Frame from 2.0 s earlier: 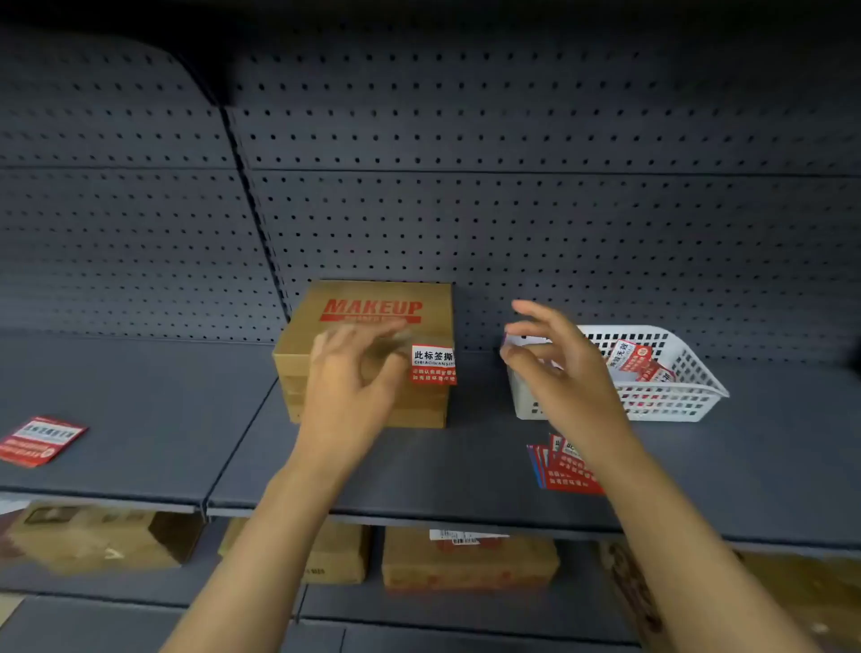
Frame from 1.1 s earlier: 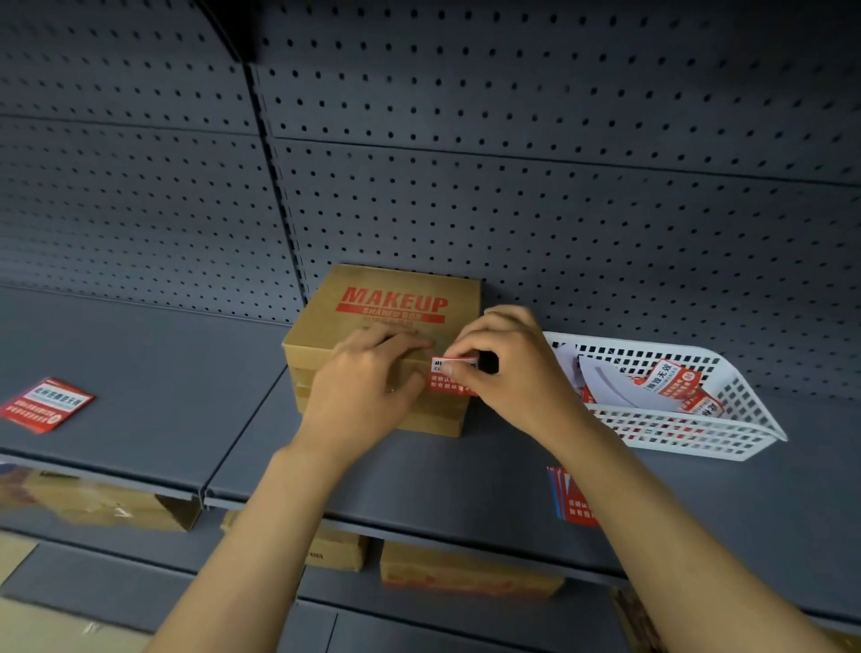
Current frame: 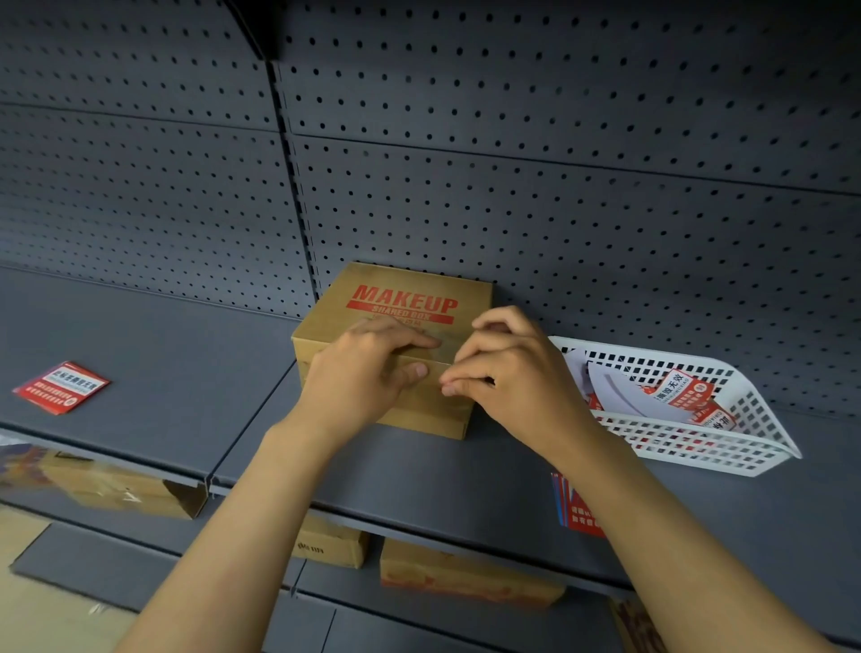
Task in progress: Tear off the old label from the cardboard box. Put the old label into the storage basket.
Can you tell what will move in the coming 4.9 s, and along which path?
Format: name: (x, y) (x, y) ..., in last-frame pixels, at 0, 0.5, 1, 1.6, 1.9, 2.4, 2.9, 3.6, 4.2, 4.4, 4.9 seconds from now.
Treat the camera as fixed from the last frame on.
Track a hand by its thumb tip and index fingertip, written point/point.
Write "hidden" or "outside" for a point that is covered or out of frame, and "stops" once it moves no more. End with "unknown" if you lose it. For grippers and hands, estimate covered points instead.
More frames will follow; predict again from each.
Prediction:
worn red and white label: hidden hidden (474, 374) (484, 389) (492, 394) (534, 405) (628, 374) (777, 358) (728, 382) (723, 368) (670, 383)
left hand: (425, 363)/(436, 338) (422, 366)/(436, 340) (434, 366)/(441, 342) (431, 367)/(443, 339) (431, 369)/(442, 344) (434, 367)/(445, 342) (653, 434)/(640, 342) (752, 359)/(800, 377) (749, 351)/(738, 350) (722, 326)/(702, 311) (662, 352)/(656, 331)
right hand: (441, 383)/(442, 380) (452, 384)/(441, 377) (430, 368)/(487, 403) (483, 385)/(523, 426) (495, 391)/(546, 432) (541, 406)/(576, 441) (620, 379)/(645, 426) (740, 371)/(745, 369) (729, 371)/(709, 384) (727, 353)/(712, 367) (662, 356)/(666, 359)

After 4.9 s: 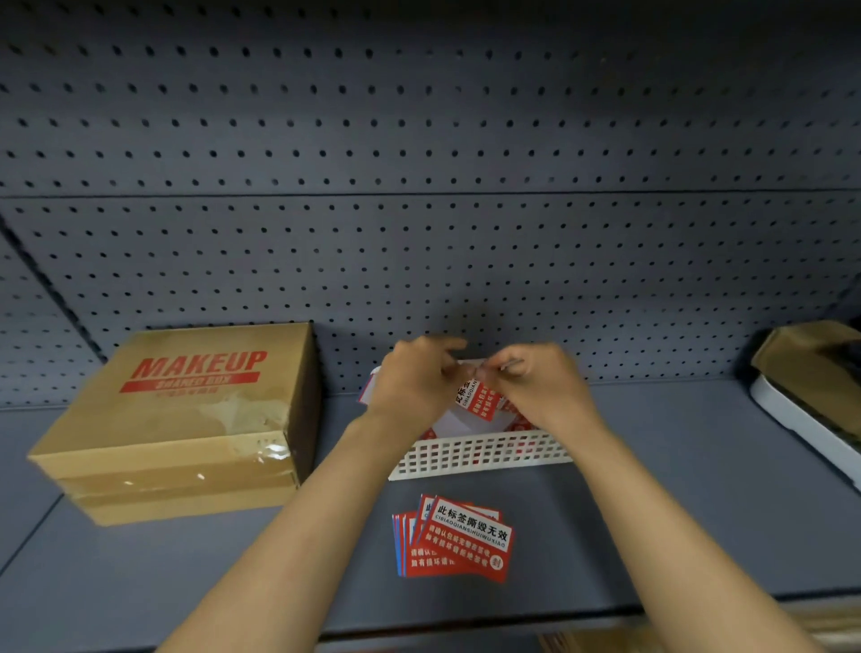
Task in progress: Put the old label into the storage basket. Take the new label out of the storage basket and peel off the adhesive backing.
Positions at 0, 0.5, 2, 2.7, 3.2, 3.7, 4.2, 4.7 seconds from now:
fresh red and white label: (470, 537) (470, 537) (465, 526) (449, 469) (399, 463) (393, 463) (392, 459) (395, 471)
left hand: (472, 364)/(468, 342) (449, 364)/(458, 347) (434, 520)/(427, 505) (380, 462)/(395, 464) (358, 446)/(382, 439) (371, 441)/(384, 442) (370, 445)/(389, 460) (372, 451)/(387, 455)
right hand: (471, 370)/(477, 370) (485, 360)/(474, 353) (478, 507)/(478, 503) (421, 453)/(431, 448) (393, 448)/(377, 435) (392, 449)/(375, 426) (398, 456)/(387, 425) (403, 457)/(378, 437)

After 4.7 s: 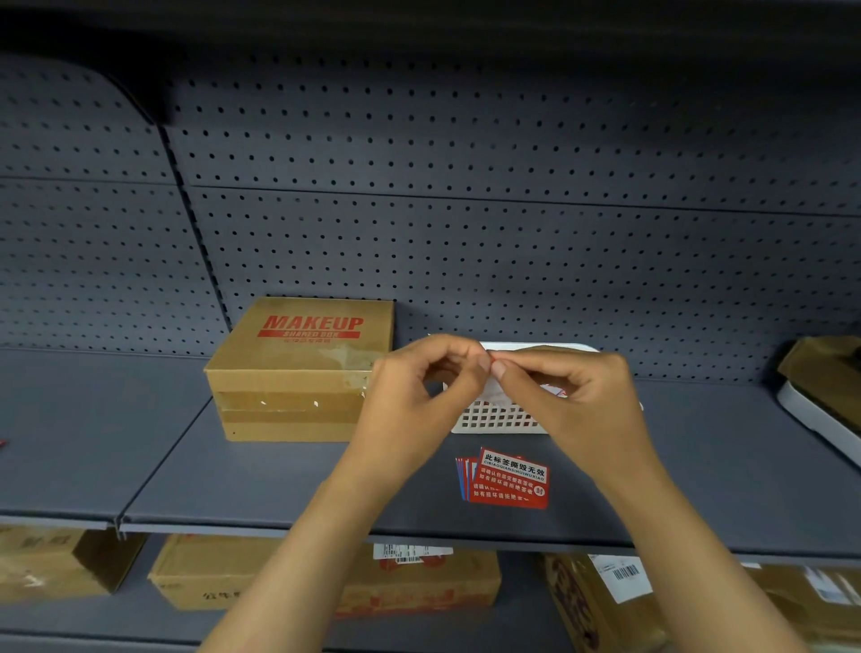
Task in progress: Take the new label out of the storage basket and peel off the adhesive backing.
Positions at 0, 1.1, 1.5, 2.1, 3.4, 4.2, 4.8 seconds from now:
fresh red and white label: (491, 381) (480, 381) (466, 388) (480, 368) (482, 375) (467, 352) (485, 331)
white backing paper: hidden hidden hidden hidden hidden (483, 347) (568, 319)
left hand: (479, 361)/(491, 363) (470, 371)/(474, 375) (463, 377)/(463, 379) (472, 364)/(477, 363) (472, 359)/(479, 363) (440, 356)/(448, 369) (427, 338)/(437, 348)
right hand: (501, 367)/(489, 347) (482, 378)/(474, 352) (474, 384)/(463, 377) (487, 371)/(478, 348) (497, 356)/(494, 370) (507, 333)/(499, 331) (627, 310)/(611, 303)

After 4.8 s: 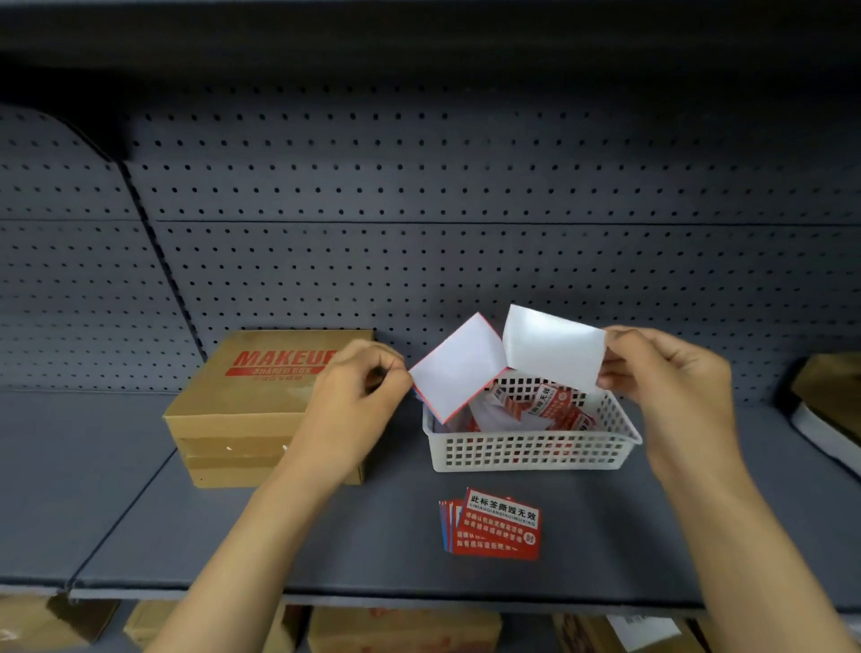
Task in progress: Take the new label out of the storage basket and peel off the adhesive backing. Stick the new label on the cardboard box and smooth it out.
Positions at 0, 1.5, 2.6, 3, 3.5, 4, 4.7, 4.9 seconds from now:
fresh red and white label: (459, 368) (342, 377) (257, 457) (262, 458) (257, 456) (259, 453) (253, 451) (251, 452)
white backing paper: (554, 347) hidden (445, 415) stops
left hand: (397, 377)/(407, 389) (310, 379)/(308, 354) (230, 449)/(226, 432) (238, 452)/(221, 431) (235, 449)/(183, 434) (237, 444)/(189, 440) (235, 435)/(208, 403) (224, 437)/(208, 404)
right hand: (612, 343)/(593, 337) (383, 376)/(406, 357) (291, 463)/(290, 474) (297, 461)/(301, 471) (296, 454)/(299, 465) (297, 451)/(301, 463) (254, 434)/(299, 475) (273, 432)/(321, 471)

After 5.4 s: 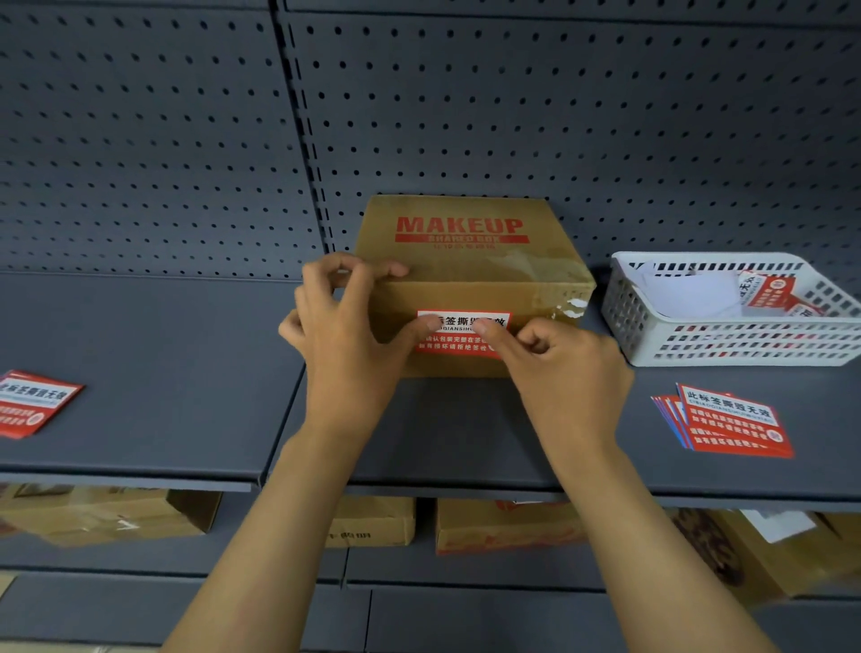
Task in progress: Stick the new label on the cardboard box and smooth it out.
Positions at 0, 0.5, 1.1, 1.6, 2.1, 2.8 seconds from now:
left hand: (440, 322)/(404, 272) (445, 341)/(400, 273) (456, 342)/(402, 272) (451, 358)/(402, 272) (426, 353)/(400, 273) (429, 353)/(399, 272)
right hand: (478, 319)/(527, 363) (463, 330)/(517, 375) (462, 343)/(519, 383) (469, 347)/(517, 388) (487, 342)/(532, 383) (474, 351)/(516, 389)

